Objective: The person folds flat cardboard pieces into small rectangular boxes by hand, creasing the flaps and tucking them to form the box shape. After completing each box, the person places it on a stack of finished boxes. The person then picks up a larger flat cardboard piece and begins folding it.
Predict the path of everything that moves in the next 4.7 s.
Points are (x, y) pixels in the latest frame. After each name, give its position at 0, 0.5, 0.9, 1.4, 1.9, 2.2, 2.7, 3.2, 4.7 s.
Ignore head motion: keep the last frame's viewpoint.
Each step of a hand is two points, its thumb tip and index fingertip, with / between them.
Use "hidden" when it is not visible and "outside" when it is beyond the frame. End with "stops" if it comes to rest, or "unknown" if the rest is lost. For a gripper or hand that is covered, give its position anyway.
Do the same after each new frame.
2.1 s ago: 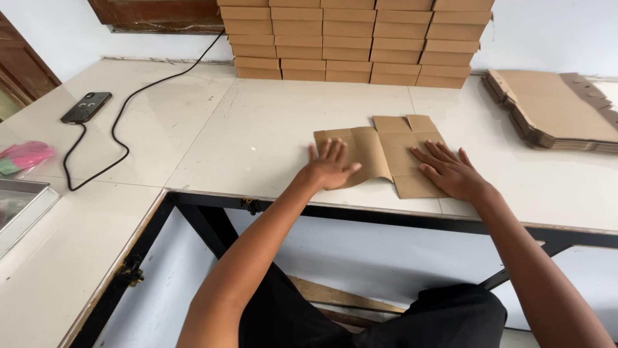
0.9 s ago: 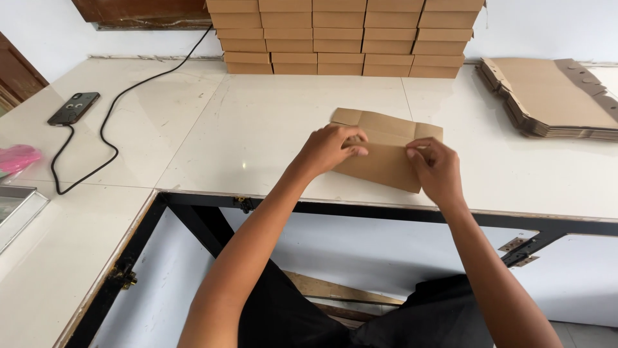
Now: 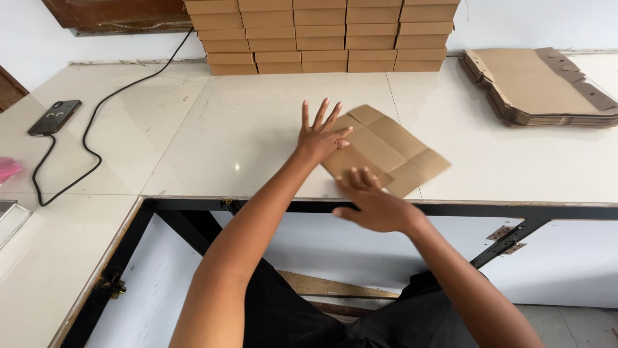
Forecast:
small brown cardboard box blank: (382, 154) (362, 177) (348, 174) (343, 171) (335, 169) (337, 170) (357, 154) (355, 152) (352, 151)
left hand: (348, 140)/(350, 129) (356, 173)/(361, 147) (304, 111)/(325, 103) (319, 121)/(318, 113) (327, 141)/(326, 126) (301, 186)/(285, 175) (316, 192)/(296, 171) (312, 200)/(299, 173) (325, 170)/(328, 156)
right hand: (336, 215)/(341, 181) (374, 182)/(367, 164) (348, 227)/(371, 190) (333, 223)/(354, 205) (331, 206)/(333, 180) (342, 176)/(351, 160) (362, 164)/(373, 148) (356, 167)/(363, 150) (307, 223)/(322, 188)

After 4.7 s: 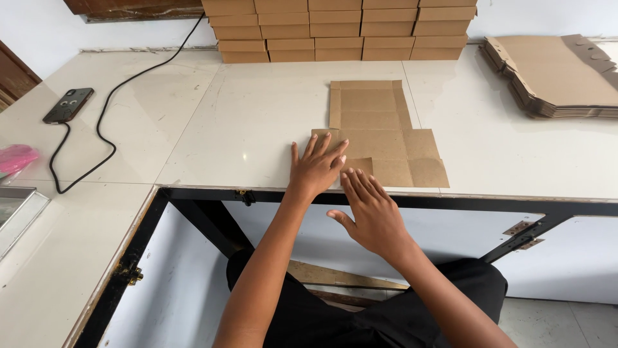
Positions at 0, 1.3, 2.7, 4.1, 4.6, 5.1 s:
left hand: (344, 158)/(346, 143) (356, 155)/(358, 149) (363, 176)/(363, 160) (349, 152)/(352, 129) (360, 146)/(351, 131) (360, 150)/(351, 132)
right hand: (326, 211)/(342, 175) (344, 204)/(355, 174) (337, 138)/(349, 133) (345, 135)/(346, 129) (325, 117)/(347, 130) (323, 112)/(345, 74)

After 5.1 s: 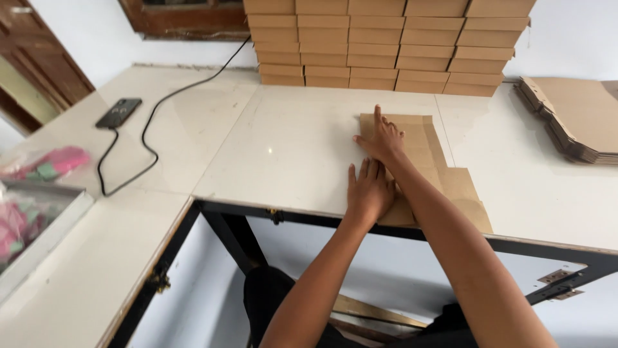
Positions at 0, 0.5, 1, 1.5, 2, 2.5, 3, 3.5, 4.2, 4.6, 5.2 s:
small brown cardboard box blank: (412, 174) (413, 174) (415, 173) (422, 170) (422, 171) (419, 175) (419, 176) (418, 179) (424, 182) stops
left hand: (391, 180)/(382, 161) (402, 177)/(382, 158) (403, 169)/(389, 146) (404, 164)/(397, 139) (404, 165)/(395, 140) (389, 120)/(381, 125) (387, 129)/(376, 112) (387, 122)/(385, 112) (384, 124)/(395, 118) (408, 118)/(415, 115) (404, 121)/(416, 118)
right hand: (354, 139)/(379, 105) (378, 137)/(370, 123) (381, 120)/(373, 114) (396, 132)/(374, 126) (419, 136)/(379, 136) (405, 131)/(379, 122) (410, 126)/(397, 113) (410, 125)/(395, 114) (437, 116)/(425, 115) (430, 119)/(420, 118) (434, 123)/(424, 120)

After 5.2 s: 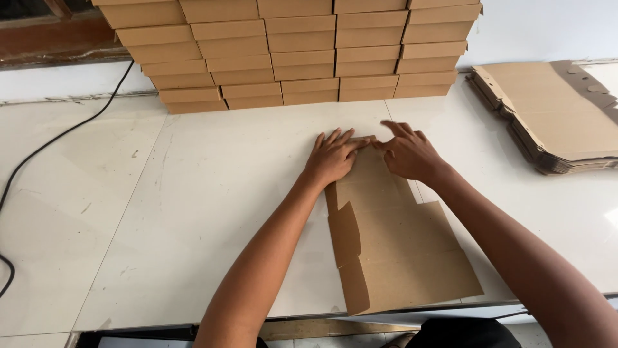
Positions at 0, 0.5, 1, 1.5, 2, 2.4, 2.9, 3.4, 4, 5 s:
small brown cardboard box blank: (390, 222) (389, 221) (389, 222) (389, 222) (386, 221) (385, 222) (380, 225) (381, 228) (375, 224) (379, 228)
left hand: (355, 152)/(368, 144) (362, 151)/(368, 144) (369, 154)/(382, 134) (371, 157)/(374, 146) (377, 161)/(374, 146) (378, 162)/(376, 151) (374, 163)/(375, 154) stops
right hand: (391, 152)/(378, 147) (386, 160)/(379, 127) (373, 159)/(371, 149) (383, 171)/(379, 161) (396, 202)/(392, 167) (389, 194)/(388, 175) (402, 221)/(397, 203) (438, 226)/(455, 184) (384, 226)/(391, 196) (424, 326)/(427, 275)

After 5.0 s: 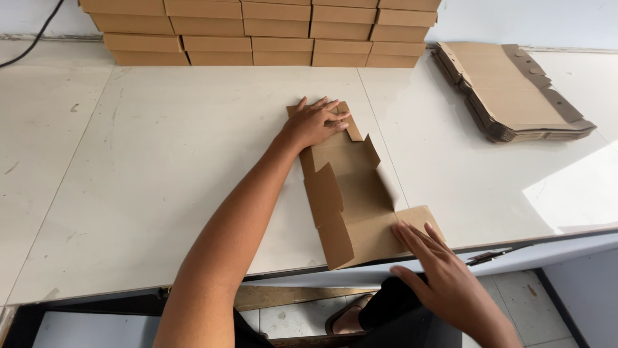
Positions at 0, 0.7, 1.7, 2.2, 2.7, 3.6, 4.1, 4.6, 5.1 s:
small brown cardboard box blank: (352, 186) (351, 187) (346, 186) (352, 181) (366, 195) (343, 169) (348, 170) (347, 158) (357, 161)
left hand: (346, 125)/(349, 118) (346, 125)/(349, 119) (343, 123)/(349, 117) (330, 92)/(337, 90) (358, 253)/(349, 178) (309, 183)/(299, 154) (309, 182)/(281, 128) (319, 158)/(298, 121) (318, 124)/(319, 85)
right hand: (394, 270)/(397, 226) (427, 243)/(426, 189) (390, 272)/(390, 223) (429, 303)/(428, 275) (410, 257)/(409, 163) (372, 173)/(378, 137) (394, 183)/(363, 137) (383, 173)/(369, 133) (384, 154)/(416, 89)

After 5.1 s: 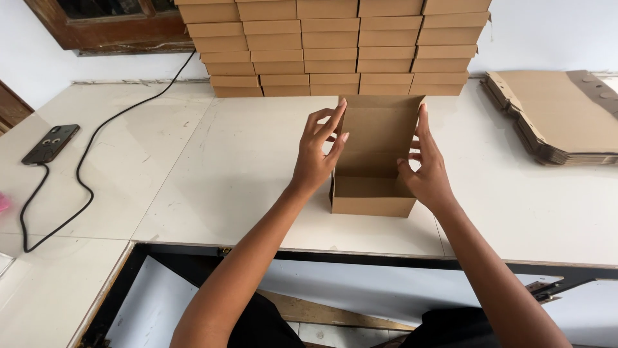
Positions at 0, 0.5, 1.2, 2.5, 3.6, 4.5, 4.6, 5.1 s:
small brown cardboard box blank: (375, 164) (372, 166) (365, 182) (362, 183) (362, 198) (363, 196) (363, 200) (357, 199)
left hand: (343, 133)/(342, 102) (336, 138)/(345, 108) (326, 132)/(334, 126) (317, 151)/(318, 130) (313, 188)/(320, 164) (332, 234)/(306, 155) (331, 232)/(311, 158) (328, 224)/(327, 178)
right hand: (403, 163)/(427, 105) (410, 146)/(430, 108) (441, 203)/(461, 159) (403, 179)/(408, 194) (408, 186)/(402, 189) (403, 178)/(401, 185) (410, 190)/(402, 191) (399, 225)/(399, 184)

